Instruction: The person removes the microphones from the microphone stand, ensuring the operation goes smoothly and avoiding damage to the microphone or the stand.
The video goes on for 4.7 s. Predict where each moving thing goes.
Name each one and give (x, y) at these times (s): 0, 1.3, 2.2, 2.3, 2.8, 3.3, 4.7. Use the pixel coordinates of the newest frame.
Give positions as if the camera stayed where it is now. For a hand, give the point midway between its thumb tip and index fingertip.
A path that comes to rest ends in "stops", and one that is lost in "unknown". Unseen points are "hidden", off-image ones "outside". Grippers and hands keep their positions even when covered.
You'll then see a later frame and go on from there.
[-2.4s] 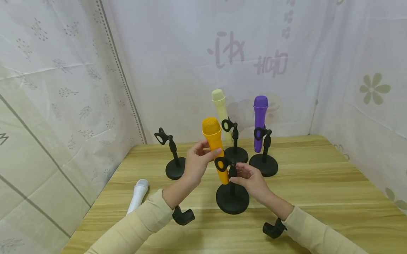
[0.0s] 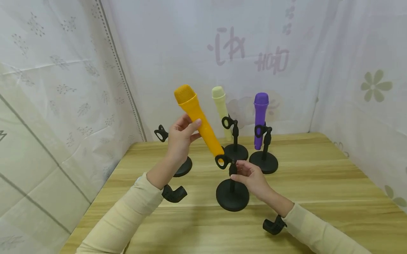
orange microphone: (202, 124) (182, 119) (180, 132) (179, 134) (179, 142) (179, 154) (173, 186)
black microphone stand: (233, 181) (233, 181) (233, 180) (232, 180) (230, 180) (228, 173) (215, 156)
left hand: (195, 117) (171, 112) (170, 125) (170, 126) (172, 134) (171, 143) (169, 172)
right hand: (227, 172) (228, 172) (227, 172) (227, 172) (225, 171) (223, 164) (210, 146)

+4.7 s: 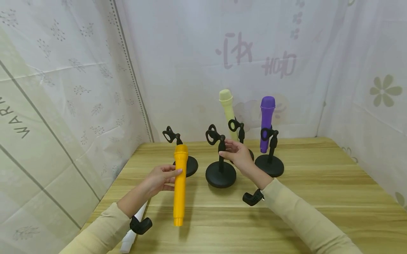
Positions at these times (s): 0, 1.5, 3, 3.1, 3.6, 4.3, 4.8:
orange microphone: (180, 185) (175, 203) (173, 211) (173, 211) stops
black microphone stand: (221, 157) (215, 150) (211, 150) stops
left hand: (176, 171) (174, 190) (171, 198) stops
right hand: (216, 147) (209, 140) (204, 140) stops

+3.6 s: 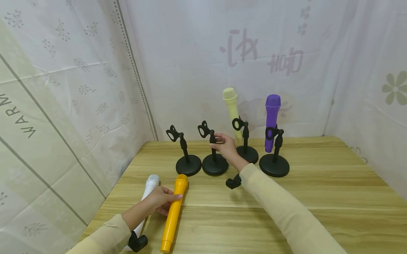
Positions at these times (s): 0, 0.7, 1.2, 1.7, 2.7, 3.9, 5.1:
orange microphone: (174, 212) (174, 212) (174, 213) (173, 214) (173, 216) (173, 223) (173, 223)
left hand: (173, 198) (172, 198) (172, 198) (171, 197) (170, 196) (170, 182) (202, 164)
right hand: (206, 140) (206, 141) (207, 141) (206, 142) (206, 141) (217, 144) (233, 145)

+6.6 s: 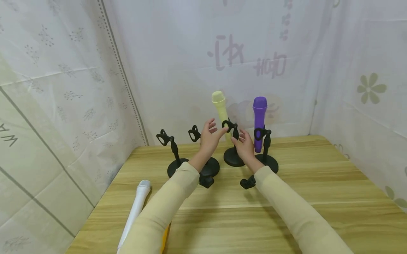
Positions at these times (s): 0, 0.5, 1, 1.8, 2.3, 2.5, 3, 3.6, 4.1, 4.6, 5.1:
pale yellow microphone: (223, 115) (223, 115) (223, 115) (223, 115) (223, 115) (223, 115) (222, 115) (223, 117) (223, 119) (223, 124) (224, 130)
black microphone stand: (236, 143) (236, 143) (236, 143) (236, 143) (236, 143) (236, 143) (234, 144) (236, 147) (237, 151) (237, 156) (239, 163)
left hand: (216, 122) (216, 115) (217, 109) (217, 108) (217, 108) (218, 108) (216, 106) (217, 108) (217, 111) (218, 115) (219, 122)
right hand: (232, 133) (232, 131) (230, 130) (229, 131) (229, 132) (229, 131) (228, 132) (229, 134) (231, 139) (231, 144) (233, 151)

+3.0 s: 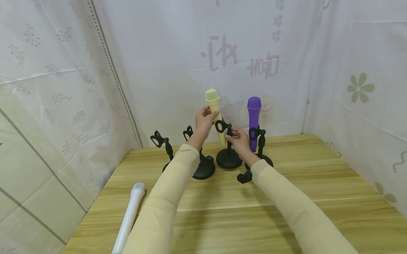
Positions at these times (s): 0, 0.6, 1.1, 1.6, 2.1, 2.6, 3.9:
pale yellow microphone: (217, 115) (217, 117) (218, 120) (218, 125) (219, 130) (220, 136) (220, 146)
black microphone stand: (229, 144) (231, 148) (232, 152) (232, 156) (235, 163) (236, 168) (236, 177)
left hand: (211, 107) (212, 109) (212, 111) (212, 116) (214, 122) (215, 128) (215, 138)
right hand: (223, 132) (224, 135) (226, 139) (227, 144) (229, 151) (230, 158) (230, 167)

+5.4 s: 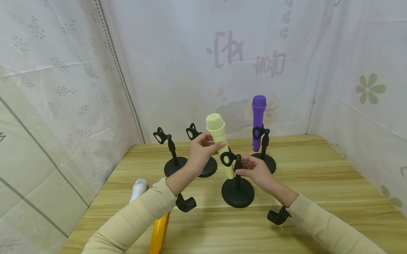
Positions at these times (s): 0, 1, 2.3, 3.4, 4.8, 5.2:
pale yellow microphone: (221, 146) (223, 144) (223, 142) (223, 141) (221, 138) (220, 136)
left hand: (217, 139) (219, 137) (219, 135) (220, 132) (217, 129) (215, 127)

